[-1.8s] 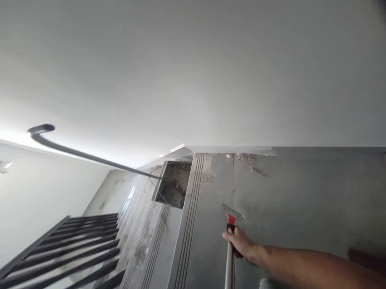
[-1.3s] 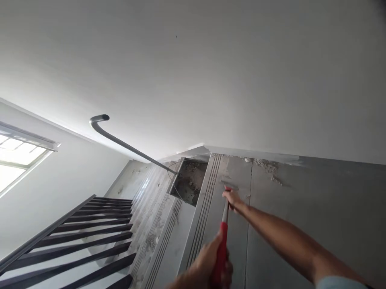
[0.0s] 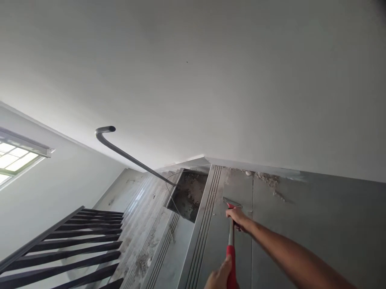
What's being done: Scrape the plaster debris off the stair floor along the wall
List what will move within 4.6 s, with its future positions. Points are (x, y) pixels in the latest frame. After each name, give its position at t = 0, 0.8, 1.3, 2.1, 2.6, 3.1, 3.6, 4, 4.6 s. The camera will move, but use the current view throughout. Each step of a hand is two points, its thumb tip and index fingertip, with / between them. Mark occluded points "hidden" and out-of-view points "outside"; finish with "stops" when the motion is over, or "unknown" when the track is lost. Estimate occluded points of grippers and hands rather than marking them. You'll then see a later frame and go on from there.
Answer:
red-handled floor scraper: (231, 239) (229, 219) (228, 192) (227, 189) (228, 192) (225, 182) (224, 203) (223, 196) (218, 207)
left hand: (226, 232)/(232, 260) (222, 216)/(230, 238) (225, 199)/(231, 214) (228, 198)/(235, 209) (230, 192)/(234, 201) (227, 186)/(232, 193) (223, 214)/(231, 224) (221, 210)/(227, 218) (217, 218)/(223, 226)
right hand: (226, 205)/(227, 210) (225, 194)/(226, 198) (232, 176)/(231, 175) (228, 189)/(224, 189) (226, 185)/(223, 185) (226, 180)/(224, 180) (223, 199)/(221, 201) (222, 194)/(222, 196) (218, 196)/(216, 196)

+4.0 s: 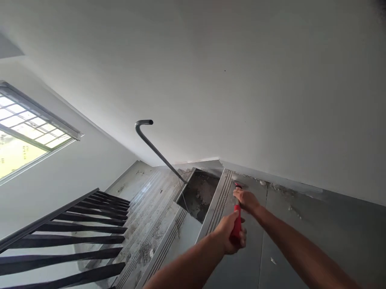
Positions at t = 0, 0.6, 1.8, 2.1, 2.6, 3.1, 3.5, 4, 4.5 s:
red-handled floor scraper: (238, 205) (232, 215) (230, 233) (231, 257) (230, 284) (230, 221) outside outside (198, 275)
left hand: (236, 217)/(242, 227) (232, 225)/(237, 235) (229, 248)/(239, 265) (231, 264)/(240, 287) (241, 275)/(243, 285) unknown
right hand: (235, 203)/(234, 205) (231, 204)/(229, 204) (229, 226)/(229, 227) (229, 237)/(228, 237) (228, 261)/(222, 251) (227, 211)/(225, 210) (206, 284)/(204, 271) (200, 280)/(202, 273) (204, 253)/(205, 253)

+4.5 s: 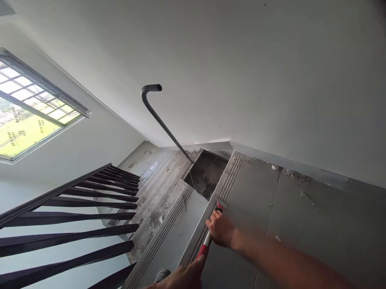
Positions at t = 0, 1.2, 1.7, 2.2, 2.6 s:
red-handled floor scraper: (207, 240) (224, 205) (227, 197) (230, 171) (234, 164)
left hand: (206, 240)/(203, 263) (225, 201)/(232, 219) (228, 195)/(231, 210) (230, 175)/(233, 187) (232, 170)/(235, 180)
right hand: (211, 223)/(212, 223) (226, 195)/(224, 194) (227, 187)/(225, 187) (231, 172)/(229, 172) (232, 167)/(231, 168)

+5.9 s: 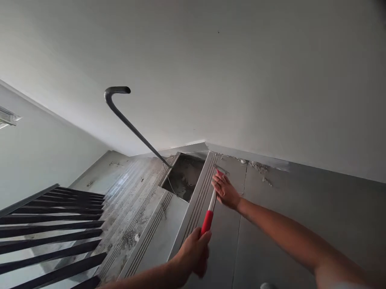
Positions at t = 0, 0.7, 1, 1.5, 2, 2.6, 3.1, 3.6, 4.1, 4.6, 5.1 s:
red-handled floor scraper: (212, 206) (233, 218) (257, 230) (345, 195) (310, 189) (317, 192) (292, 186) (312, 188) (287, 176) (289, 180) (294, 181)
left hand: (213, 226)/(210, 236) (227, 258)/(223, 259) unknown
right hand: (218, 192)/(213, 186) (241, 204)/(240, 191) (252, 208)/(253, 209) (326, 191)/(329, 199) (311, 187)/(314, 195) (301, 185)/(302, 192) (297, 183)/(296, 189) (294, 181)/(293, 186) (284, 177)/(284, 182) (281, 177)/(282, 182) (284, 179)/(284, 185)

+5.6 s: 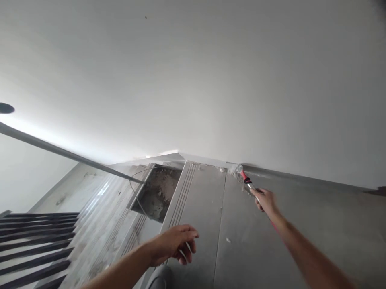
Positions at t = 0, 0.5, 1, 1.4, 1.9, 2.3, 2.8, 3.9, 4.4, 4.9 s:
red-handled floor scraper: (257, 193) (269, 201) (244, 185) (267, 196) (244, 191) (303, 208) (306, 209) (250, 189) (274, 200) (254, 187)
left hand: (195, 235)/(195, 241) (190, 233)/(191, 238) (193, 237)/(194, 241) (195, 230)/(196, 235) (188, 227)/(191, 233) (194, 224)/(196, 231) (200, 230)/(202, 236) (191, 232)/(193, 238) (181, 229)/(184, 235) (186, 230)/(189, 237)
right hand: (257, 192)/(257, 197) (251, 191)/(254, 197) (244, 187)/(247, 193) (253, 192)/(255, 198) (243, 190)/(246, 196) (296, 206)/(299, 212) (290, 201)/(291, 206) (250, 189)/(253, 194) (258, 192)/(262, 199) (252, 190)/(257, 197)

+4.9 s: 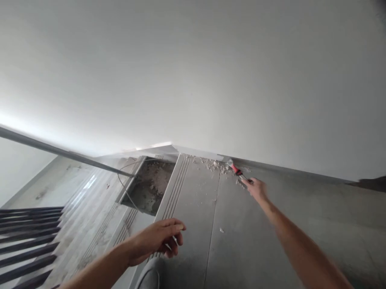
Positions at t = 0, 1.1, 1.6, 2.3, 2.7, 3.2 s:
red-handled floor scraper: (249, 181) (241, 182) (271, 191) (275, 207) (300, 201) (297, 199)
left hand: (182, 228)/(185, 235) (199, 229)/(199, 236) (197, 210)/(198, 217) (207, 224)/(207, 232) (236, 231)/(235, 236) (240, 227)/(239, 234)
right hand: (247, 185)/(252, 191) (236, 181)/(241, 186) (261, 188)/(266, 193) (271, 209)/(277, 210) (296, 202)/(299, 205) (284, 194)/(288, 199)

